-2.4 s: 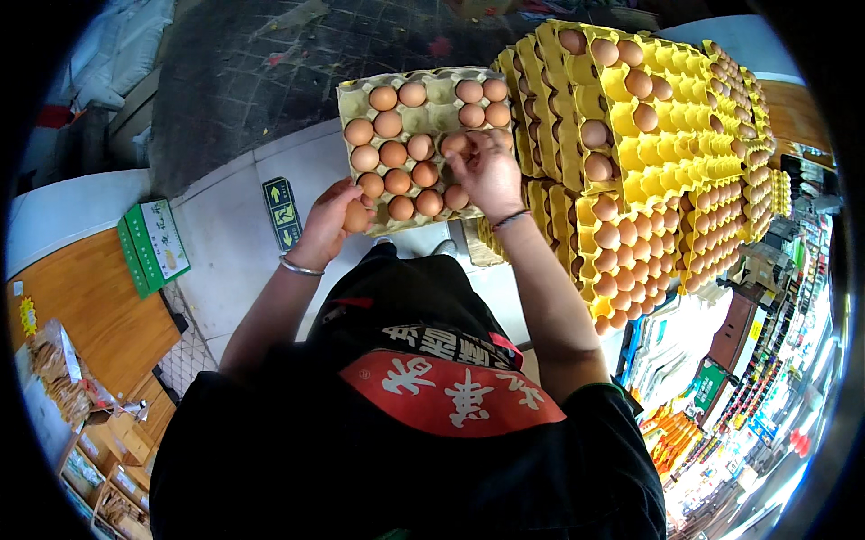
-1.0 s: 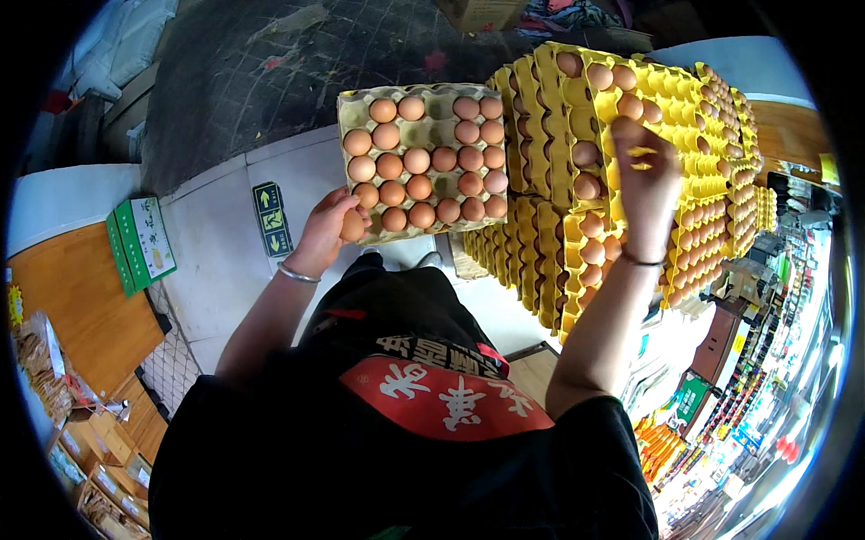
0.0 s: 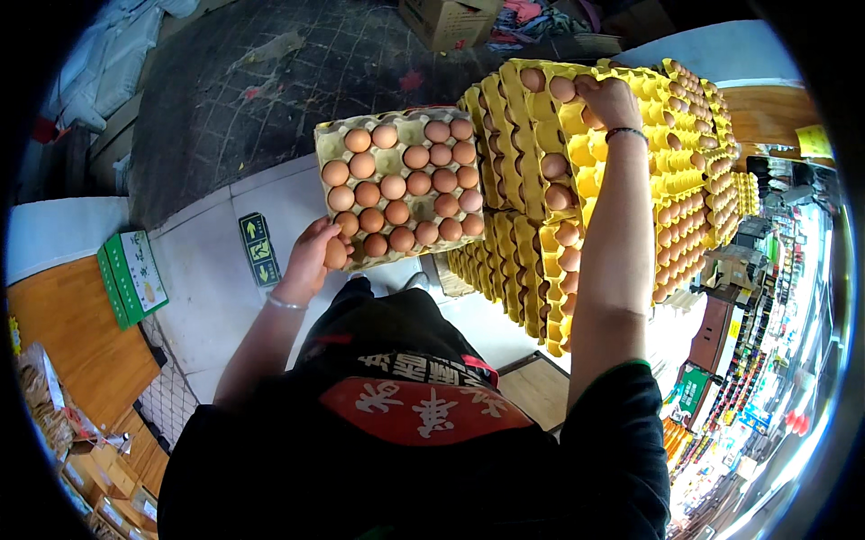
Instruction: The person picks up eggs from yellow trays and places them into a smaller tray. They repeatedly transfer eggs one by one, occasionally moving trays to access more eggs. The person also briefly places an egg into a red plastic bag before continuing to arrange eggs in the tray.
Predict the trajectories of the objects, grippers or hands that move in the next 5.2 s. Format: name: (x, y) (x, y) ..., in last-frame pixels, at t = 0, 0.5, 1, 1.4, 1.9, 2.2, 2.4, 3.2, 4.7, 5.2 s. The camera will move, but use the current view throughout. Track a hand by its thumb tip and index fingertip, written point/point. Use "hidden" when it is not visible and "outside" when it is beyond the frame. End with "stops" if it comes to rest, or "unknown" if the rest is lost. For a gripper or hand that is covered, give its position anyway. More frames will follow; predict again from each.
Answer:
brown egg: (587, 85) (437, 116) (387, 161) stops
brown egg: (592, 117) (592, 117) (592, 117) (590, 113) (518, 143) (424, 209) stops
brown egg: (612, 113) (612, 113) (612, 113) (612, 113) (612, 113) (612, 113) (612, 113) (610, 113) (408, 131) (408, 131)
brown egg: (562, 89) (562, 89) (562, 89) (562, 89) (562, 89) (562, 89) (562, 89) (562, 89) (557, 83) (404, 110)
right hand: (575, 83)/(596, 94) (436, 130)/(454, 112) (417, 148)/(427, 131) (582, 108)/(602, 115) (512, 154)/(536, 143) (423, 223)/(439, 198) (419, 221)/(431, 198) (601, 106)/(617, 113) (549, 82)/(576, 85) (406, 123)/(424, 99)

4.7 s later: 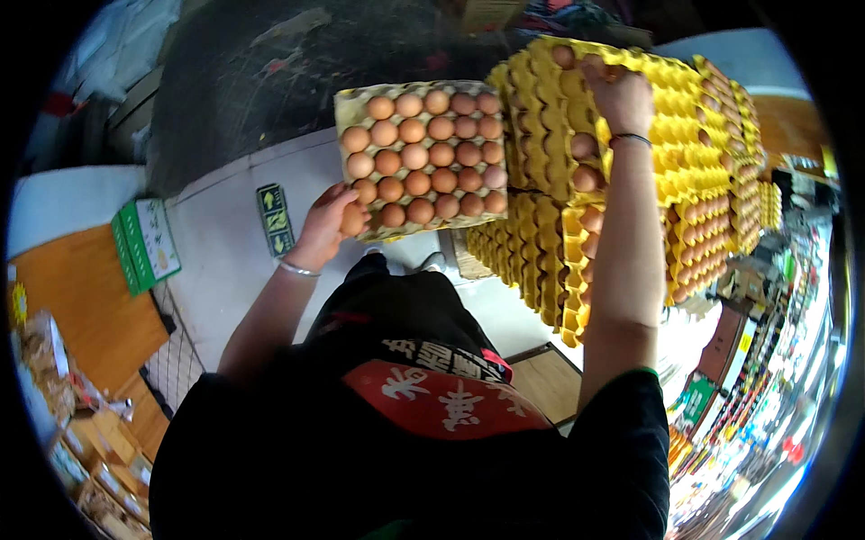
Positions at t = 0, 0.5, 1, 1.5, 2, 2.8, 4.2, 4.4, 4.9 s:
brown egg: (351, 219) (354, 225) (351, 231) (332, 229) (333, 231) (330, 224) (324, 225) (311, 234) (320, 232)
brown egg: (592, 66) (435, 76) (352, 112) stops
yellow egg tray: (651, 128) (651, 128) (651, 128) (651, 128) (651, 128) (651, 128) (694, 147) (714, 164) (735, 220)
left hand: (354, 191)/(357, 186) (354, 192)/(356, 183) (351, 198)/(358, 188) (330, 200)/(338, 187) (331, 201)/(339, 191) (324, 193)/(335, 183) (319, 193)/(336, 178) (304, 203)/(320, 187) (315, 200)/(330, 186)
right hand: (583, 64)/(611, 71) (434, 90)/(454, 68) (357, 123)/(361, 99) (411, 271)/(409, 261) (417, 267)/(413, 262) (427, 273)/(421, 272) (662, 206)/(654, 196) (679, 225)/(669, 209) (672, 238)/(665, 218)

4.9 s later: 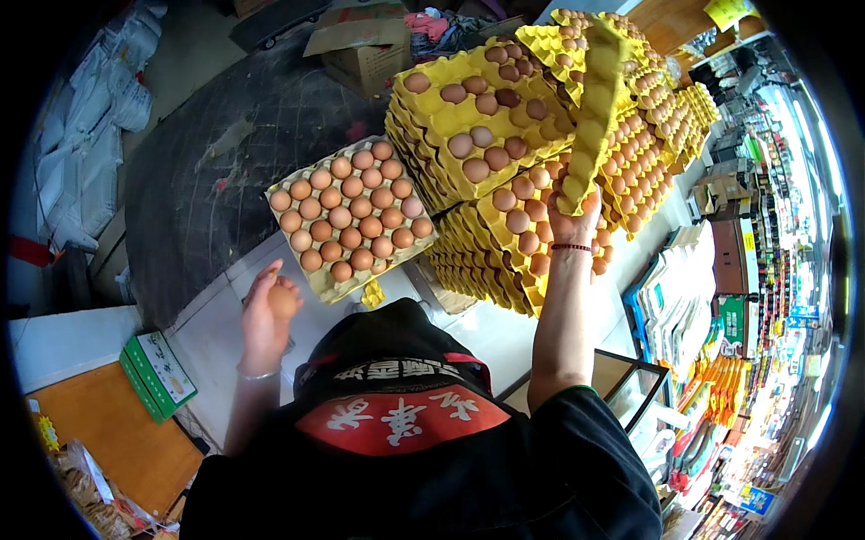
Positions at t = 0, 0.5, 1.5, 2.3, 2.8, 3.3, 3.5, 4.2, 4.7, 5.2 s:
brown egg: (281, 300) (295, 290) (431, 322) (452, 384) (282, 467) (207, 510) (211, 506) outside outside outside
yellow egg tray: (595, 115) (680, 175) (646, 469) (607, 486) outside hidden hidden hidden hidden hidden
left hand: (268, 276)/(278, 263) (285, 267)/(295, 254) (447, 294)/(455, 286) (437, 360)/(464, 352) (277, 486)/(264, 436) (211, 521)/(183, 490) (199, 509)/(188, 489) outside/(190, 532) outside outside
right hand: (590, 177)/(574, 165) (602, 189)/(583, 172) (587, 475)/(586, 478) (582, 472)/(574, 464) (541, 414)/(529, 410) (317, 452)/(307, 434) (242, 514)/(201, 497) outside/(195, 539) outside outside

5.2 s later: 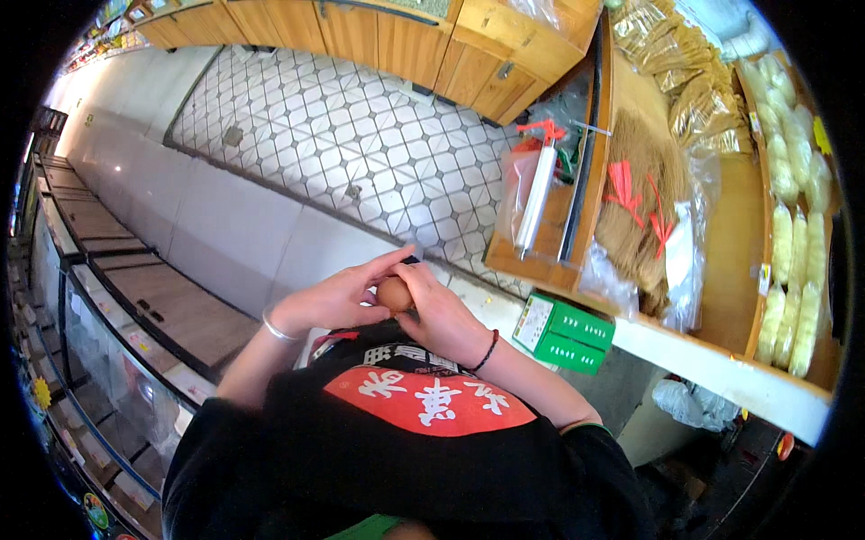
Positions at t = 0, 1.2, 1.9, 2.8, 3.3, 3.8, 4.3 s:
brown egg: (395, 293) (497, 44) (495, 69) (509, 94) (510, 89) (511, 84) (512, 80)
wooden cabinet door: (508, 92) (512, 80) (512, 88) (535, 108) stops
left hand: (387, 312)/(413, 251) (457, 90)/(457, 80) (460, 96)/(459, 88) (489, 116)/(484, 107) (468, 99)/(465, 95) (465, 91)/(463, 86) (431, 160)/(427, 154)
right hand: (403, 317)/(395, 269) (497, 84)/(500, 87) (490, 103)/(491, 106) (510, 122)/(520, 124) (520, 127)/(530, 129) (500, 139)/(507, 141) (537, 116)/(557, 119)

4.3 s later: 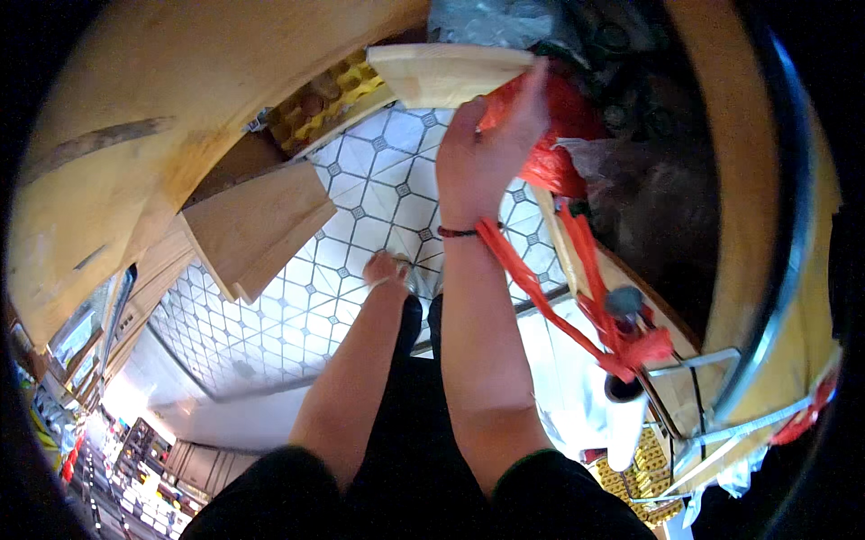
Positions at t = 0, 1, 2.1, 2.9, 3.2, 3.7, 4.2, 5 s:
wooden cabinet door: (446, 73) (336, 108) hidden hidden hidden hidden hidden hidden
wooden cabinet door: (259, 227) (215, 193) hidden hidden hidden hidden hidden hidden
left hand: (394, 253)/(380, 244) (314, 159)/(311, 154) (614, 516)/(621, 508) (679, 539)/(676, 537) (659, 528)/(655, 527) (670, 504)/(667, 501) (677, 506)/(679, 502) (669, 503)/(667, 498)
right hand: (475, 100)/(537, 67) (286, 186)/(313, 160) (472, 502)/(469, 497) (511, 518)/(508, 515) (509, 491)/(505, 488) (577, 519)/(575, 516) (616, 529)/(615, 526) (654, 515)/(655, 513)

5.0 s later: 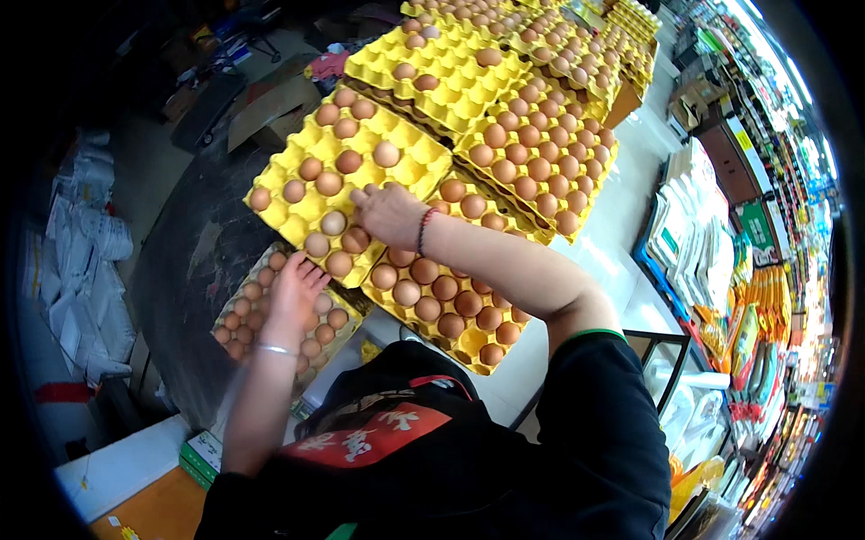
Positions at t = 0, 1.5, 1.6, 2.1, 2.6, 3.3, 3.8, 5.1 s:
brown egg: (369, 205) (278, 388) (277, 388) hidden hidden hidden hidden hidden
yellow egg tray with scattered eggs: (347, 180) (347, 180) (347, 180) (347, 180) (347, 181) (313, 198) (254, 317) (274, 347)
left hand: (299, 250)/(311, 249) (256, 384)/(266, 382) (264, 384)/(275, 378) (255, 321)/(262, 306) (293, 230)/(301, 227) (224, 241)/(255, 215) (196, 376)/(206, 352) (216, 412)/(225, 396)
right hand: (373, 221)/(374, 217) (290, 389)/(285, 383) (287, 389)/(285, 384) (349, 228)/(347, 214) (412, 131)/(419, 125) (397, 130)/(406, 126) (319, 271)/(328, 261) (336, 337)/(336, 304)

